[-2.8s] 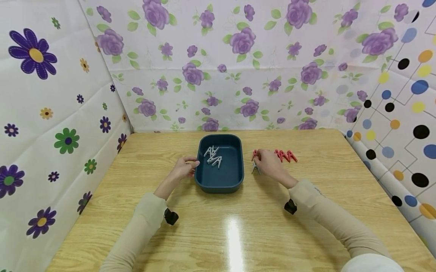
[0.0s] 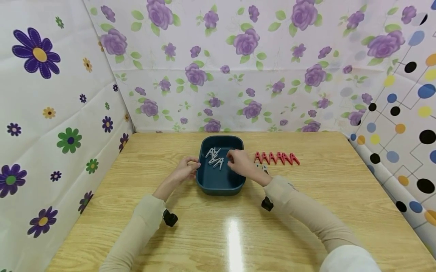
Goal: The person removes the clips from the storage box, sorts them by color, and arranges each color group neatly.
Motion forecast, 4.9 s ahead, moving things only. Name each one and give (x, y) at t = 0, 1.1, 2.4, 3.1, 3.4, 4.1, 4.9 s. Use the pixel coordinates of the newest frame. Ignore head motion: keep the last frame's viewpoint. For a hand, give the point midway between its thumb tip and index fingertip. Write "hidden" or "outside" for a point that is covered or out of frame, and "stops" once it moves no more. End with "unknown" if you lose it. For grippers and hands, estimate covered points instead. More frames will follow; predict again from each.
white clothespin: (219, 162) (218, 162) (222, 165) (223, 159) (223, 154) (227, 151) (248, 153)
right hand: (225, 159) (218, 169) (221, 170) (223, 163) (222, 158) (226, 154) (246, 155)

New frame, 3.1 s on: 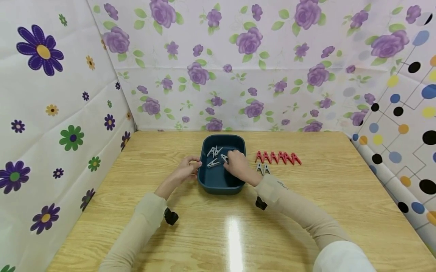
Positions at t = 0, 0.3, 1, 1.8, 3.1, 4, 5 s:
white clothespin: (225, 158) (225, 153) (228, 150) (250, 152) (271, 162) (275, 169) (275, 169)
right hand: (225, 162) (224, 157) (228, 153) (248, 154) (269, 167) (273, 172) (274, 164)

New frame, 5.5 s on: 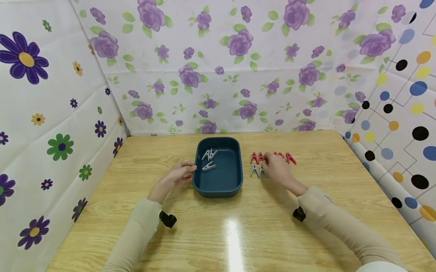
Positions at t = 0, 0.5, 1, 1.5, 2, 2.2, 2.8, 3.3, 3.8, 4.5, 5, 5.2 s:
right hand: (259, 161) (250, 158) (241, 156) (231, 157) (222, 160) (221, 161) (219, 165) (218, 166) (215, 168) (209, 159) (209, 165) (211, 167)

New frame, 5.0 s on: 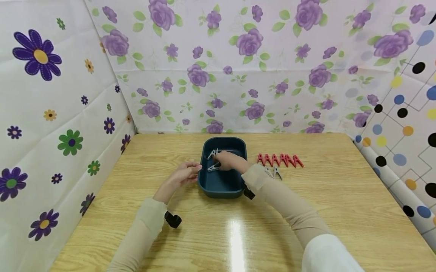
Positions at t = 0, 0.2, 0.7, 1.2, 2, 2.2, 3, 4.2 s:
white clothespin: (214, 167) (214, 168) (218, 167) (225, 162) (229, 153) (231, 154) (238, 157) (259, 160)
right hand: (215, 165) (217, 167) (222, 166) (225, 161) (230, 154) (233, 156) (239, 162) (258, 166)

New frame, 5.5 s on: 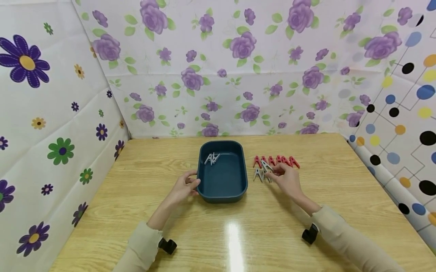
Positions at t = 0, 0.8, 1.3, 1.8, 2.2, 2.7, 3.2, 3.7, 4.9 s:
white clothespin: (266, 166) (280, 169) (284, 172) stops
right hand: (264, 171) (276, 173) (280, 176) (281, 177) (284, 176) (283, 171) (278, 165) (269, 164) (248, 161)

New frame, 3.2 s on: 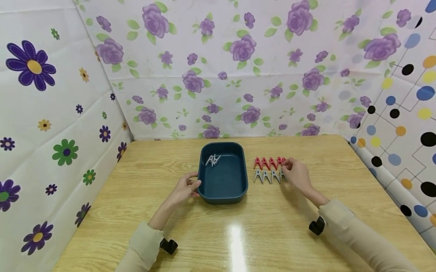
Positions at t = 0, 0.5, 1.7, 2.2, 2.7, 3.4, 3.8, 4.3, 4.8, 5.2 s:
right hand: (279, 166) (270, 165) (248, 162) (240, 161) (235, 164) (232, 161) (229, 159) (226, 160) (221, 156) (219, 151)

